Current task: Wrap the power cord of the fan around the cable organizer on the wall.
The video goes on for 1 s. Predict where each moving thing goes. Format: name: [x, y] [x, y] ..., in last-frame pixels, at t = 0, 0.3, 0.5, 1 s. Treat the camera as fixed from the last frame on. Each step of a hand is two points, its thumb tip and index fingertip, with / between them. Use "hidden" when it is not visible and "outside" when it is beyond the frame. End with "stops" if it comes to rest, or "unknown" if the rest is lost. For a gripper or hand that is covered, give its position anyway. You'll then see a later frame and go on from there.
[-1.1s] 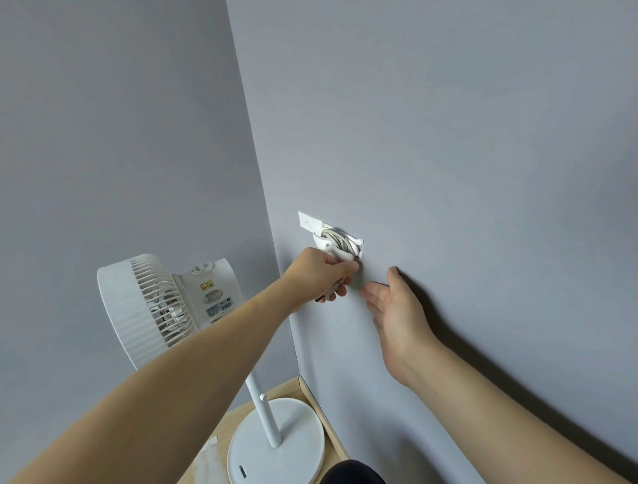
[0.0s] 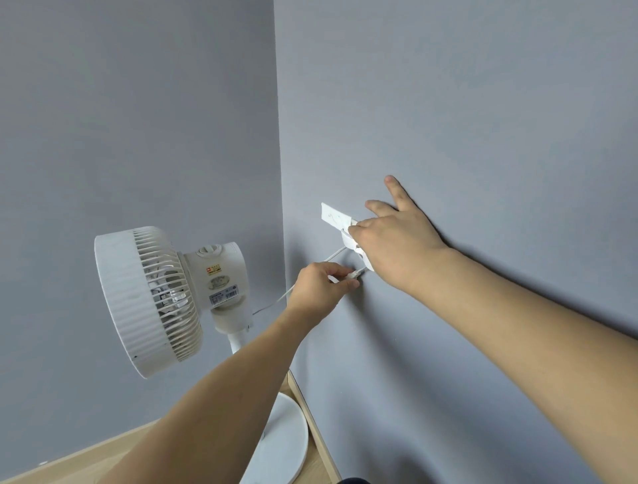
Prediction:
white fan power cord with plug: [349, 273] [353, 276] [356, 278] [358, 285]
left hand: [357, 280]/[354, 278] [356, 282]/[358, 279] [359, 288]/[357, 280] [367, 312]/[358, 286]
right hand: [373, 242]/[356, 233] [384, 241]/[364, 229] stops

